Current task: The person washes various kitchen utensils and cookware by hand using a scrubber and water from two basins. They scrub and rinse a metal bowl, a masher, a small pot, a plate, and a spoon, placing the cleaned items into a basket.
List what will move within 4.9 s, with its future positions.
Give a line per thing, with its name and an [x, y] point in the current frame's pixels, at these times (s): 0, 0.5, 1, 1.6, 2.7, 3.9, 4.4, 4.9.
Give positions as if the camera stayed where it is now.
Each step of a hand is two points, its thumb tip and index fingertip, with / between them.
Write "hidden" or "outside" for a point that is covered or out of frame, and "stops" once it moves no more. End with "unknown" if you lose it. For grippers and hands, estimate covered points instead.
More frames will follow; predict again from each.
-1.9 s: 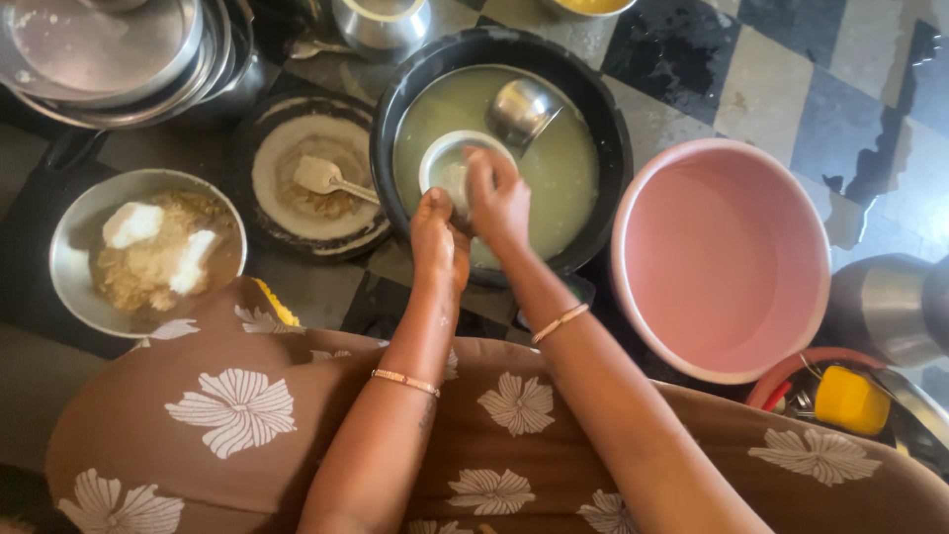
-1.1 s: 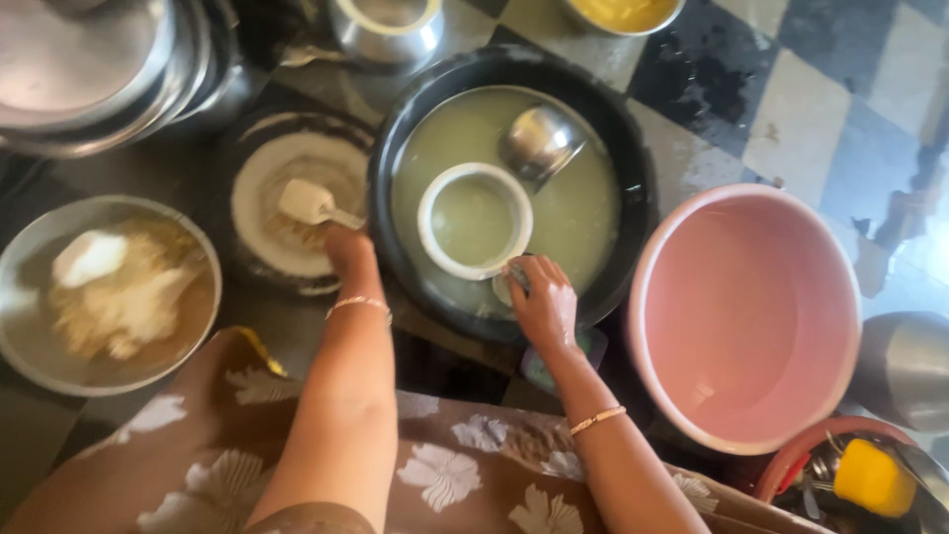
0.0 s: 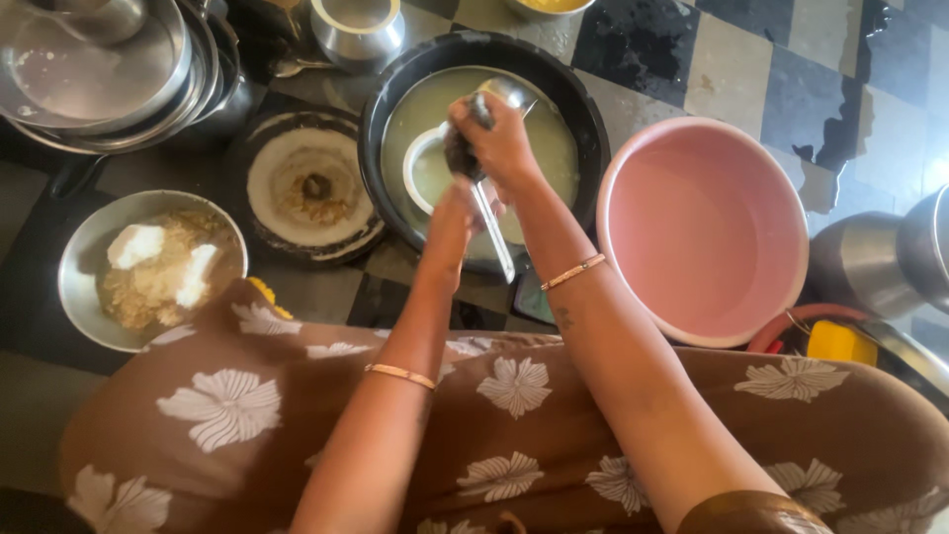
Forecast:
grey scrubber: [466, 136] [432, 165] [392, 199] hidden [436, 188] [432, 141] [503, 156] [556, 167]
flat metal serving spoon: [483, 208] [472, 197] [459, 183] [484, 185] [516, 192] [518, 185] [430, 166] [461, 190]
left hand: [460, 180]/[485, 183] [329, 166]/[392, 120] [329, 156]/[406, 109] [343, 168]/[397, 127] [377, 165]/[424, 160] [420, 153]/[439, 143] [381, 149]/[392, 137] [411, 173]/[410, 170]
right hand: [453, 104]/[453, 107] [388, 192]/[370, 153] [406, 198]/[383, 163] [392, 181]/[372, 155] [431, 157]/[441, 148] [435, 113]/[439, 106] [470, 155]/[477, 157] [545, 138]/[554, 181]

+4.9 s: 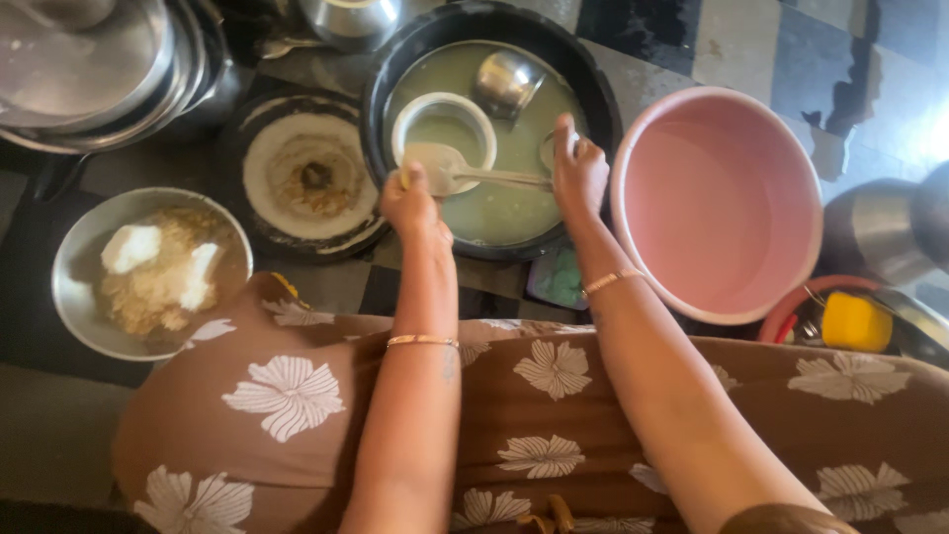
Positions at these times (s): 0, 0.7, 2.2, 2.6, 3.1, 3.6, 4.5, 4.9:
grey scrubber: [565, 145] [510, 217] [537, 211] [525, 198] [499, 186] [498, 186] [532, 208] [544, 210]
flat metal serving spoon: [469, 174] [484, 222] [465, 194] stops
stack of steel plates: [80, 59] [80, 59] [86, 63] [135, 101] [235, 191] [282, 222] [277, 179] [277, 179]
small steel bowl with dark sides: [62, 9] [62, 9] [62, 9] [110, 21] [240, 132] [337, 206] [312, 169] [322, 167]
left hand: [414, 157]/[412, 154] [440, 163]/[444, 157] [129, 125]/[131, 114] [206, 177]/[200, 176] [278, 261]/[270, 264] [307, 291]/[289, 289] [349, 193]/[333, 153] [327, 196]/[338, 212]
right hand: [554, 115]/[563, 160] [493, 228]/[508, 211] [522, 213]/[527, 203] [510, 202]/[515, 192] [490, 194]/[489, 181] [477, 192]/[493, 177] [525, 184]/[508, 172] [550, 182]/[535, 171]

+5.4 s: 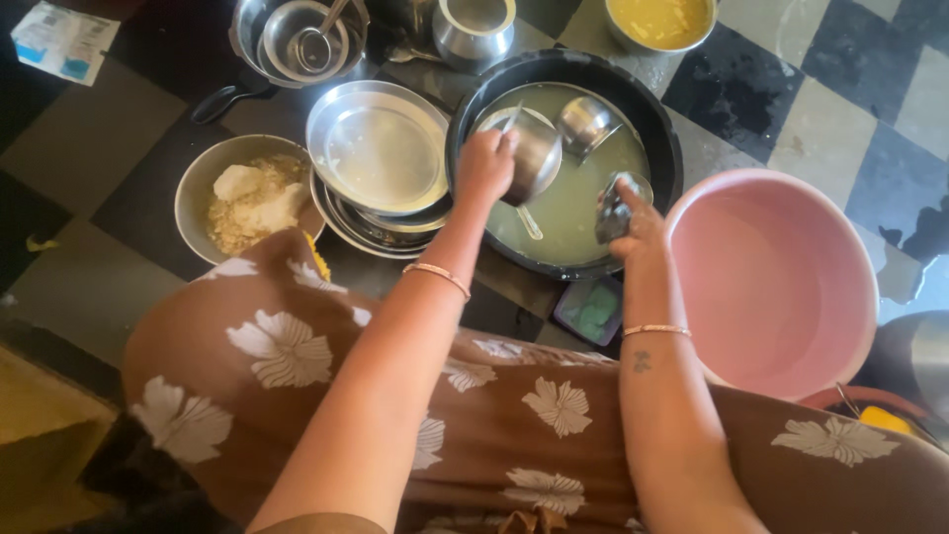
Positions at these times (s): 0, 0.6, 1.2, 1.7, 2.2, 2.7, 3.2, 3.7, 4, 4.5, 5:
grey scrubber: [614, 211] [565, 157] hidden hidden hidden hidden [555, 170] [571, 161] [580, 157] [595, 149] hidden
small steel bowl with dark sides: [526, 157] [552, 129] [545, 172] [557, 204] [548, 222] [539, 215] [546, 162] [539, 211] [542, 175] [532, 161] [545, 182]
left hand: [516, 124]/[507, 144] [497, 96]/[537, 121] [507, 121]/[540, 149] [528, 158]/[539, 191] [520, 157]/[531, 203] [511, 141]/[539, 182] [485, 132]/[524, 145] [506, 144]/[543, 170] [523, 137]/[524, 184] [477, 140]/[497, 137] [491, 154]/[513, 152]
right hand: [618, 172]/[611, 177] [546, 213]/[546, 152] [547, 214]/[562, 138] [532, 201]/[550, 139] [535, 207]/[555, 149] [534, 217]/[549, 151] [526, 209]/[526, 155] [546, 215]/[550, 145] [523, 206]/[561, 142] [595, 151]/[600, 138] [554, 113]/[542, 120]

